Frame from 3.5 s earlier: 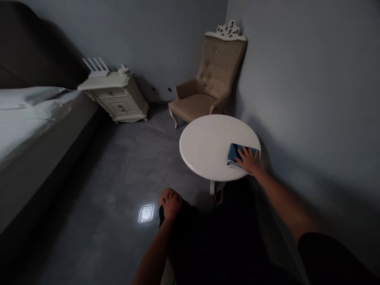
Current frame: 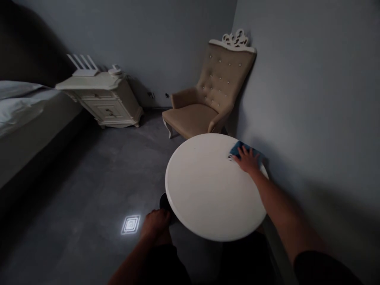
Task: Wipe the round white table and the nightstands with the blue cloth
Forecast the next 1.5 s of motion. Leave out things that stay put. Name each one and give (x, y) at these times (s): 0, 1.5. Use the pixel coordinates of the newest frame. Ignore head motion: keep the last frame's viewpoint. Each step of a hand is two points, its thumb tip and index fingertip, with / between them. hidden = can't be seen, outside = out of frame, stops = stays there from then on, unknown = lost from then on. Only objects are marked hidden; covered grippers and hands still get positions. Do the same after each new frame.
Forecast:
folded blue cloth: (245, 155) (259, 169)
right hand: (232, 155)/(237, 148) (245, 168)/(249, 160)

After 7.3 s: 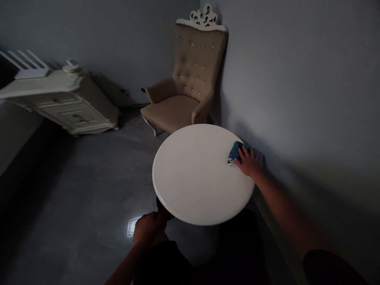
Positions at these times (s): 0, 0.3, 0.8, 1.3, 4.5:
folded blue cloth: (243, 156) (227, 134) (173, 141) (171, 169) (238, 149)
left hand: (162, 215)/(160, 221) (157, 209)/(160, 215) (154, 211)/(155, 219) (157, 221)/(156, 226) (152, 219)/(155, 224)
right hand: (234, 158)/(238, 149) (219, 133)/(224, 127) (161, 145)/(164, 137) (158, 181)/(160, 166) (232, 150)/(239, 144)

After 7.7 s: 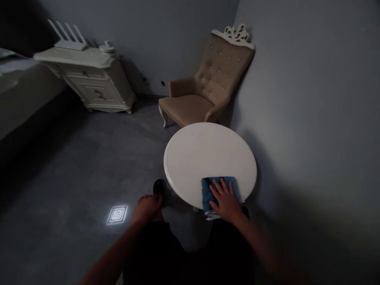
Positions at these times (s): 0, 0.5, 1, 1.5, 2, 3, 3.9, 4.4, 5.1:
folded blue cloth: (220, 195) (241, 148) (196, 133) (205, 185) (224, 148) (232, 172) (177, 136) (198, 198) (243, 144)
left hand: (161, 196)/(159, 204) (159, 193)/(159, 197) (155, 191)/(155, 198) (161, 196)/(159, 203) (158, 192)/(157, 199) (160, 195)/(158, 202) (154, 192)/(156, 195) (155, 195)/(154, 203) (159, 192)/(160, 196)
right hand: (210, 201)/(209, 186) (233, 144)/(238, 139) (186, 132)/(191, 126) (195, 189)/(191, 174) (214, 148)/(218, 141) (223, 174)/(223, 162) (166, 137)/(169, 137) (188, 213)/(183, 197) (240, 141)/(247, 141)

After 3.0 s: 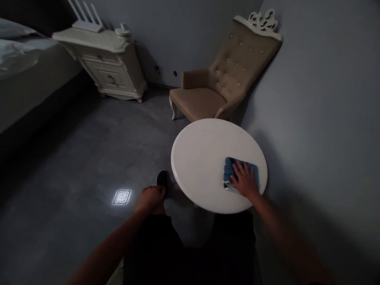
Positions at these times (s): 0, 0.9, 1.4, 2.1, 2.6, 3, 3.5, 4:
folded blue cloth: (240, 174) (186, 130) (202, 197) (255, 146) (210, 122) (179, 148) (238, 198) (254, 146)
left hand: (164, 188)/(162, 195) (159, 184)/(160, 188) (160, 188)/(158, 195) (163, 185)/(164, 189) (161, 184)/(163, 184) (159, 184)/(158, 191) (164, 188)/(161, 195) unknown
right hand: (231, 175)/(231, 163) (175, 130)/(178, 130) (192, 211)/(188, 194) (252, 143)/(260, 143) (202, 119)/(206, 118) (167, 153)/(168, 145) (227, 203)/(226, 187) (247, 143)/(256, 140)

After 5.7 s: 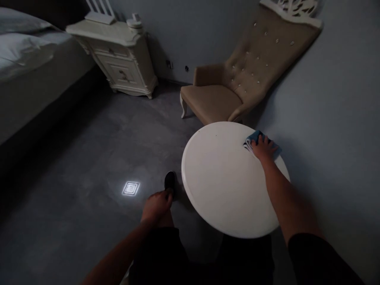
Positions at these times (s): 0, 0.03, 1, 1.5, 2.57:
folded blue cloth: (262, 145) (258, 142) (264, 195) (228, 152) (264, 146)
right hand: (253, 139)/(260, 136) (249, 136)/(257, 132) (250, 194)/(253, 180) (217, 150)/(224, 141) (257, 140)/(265, 136)

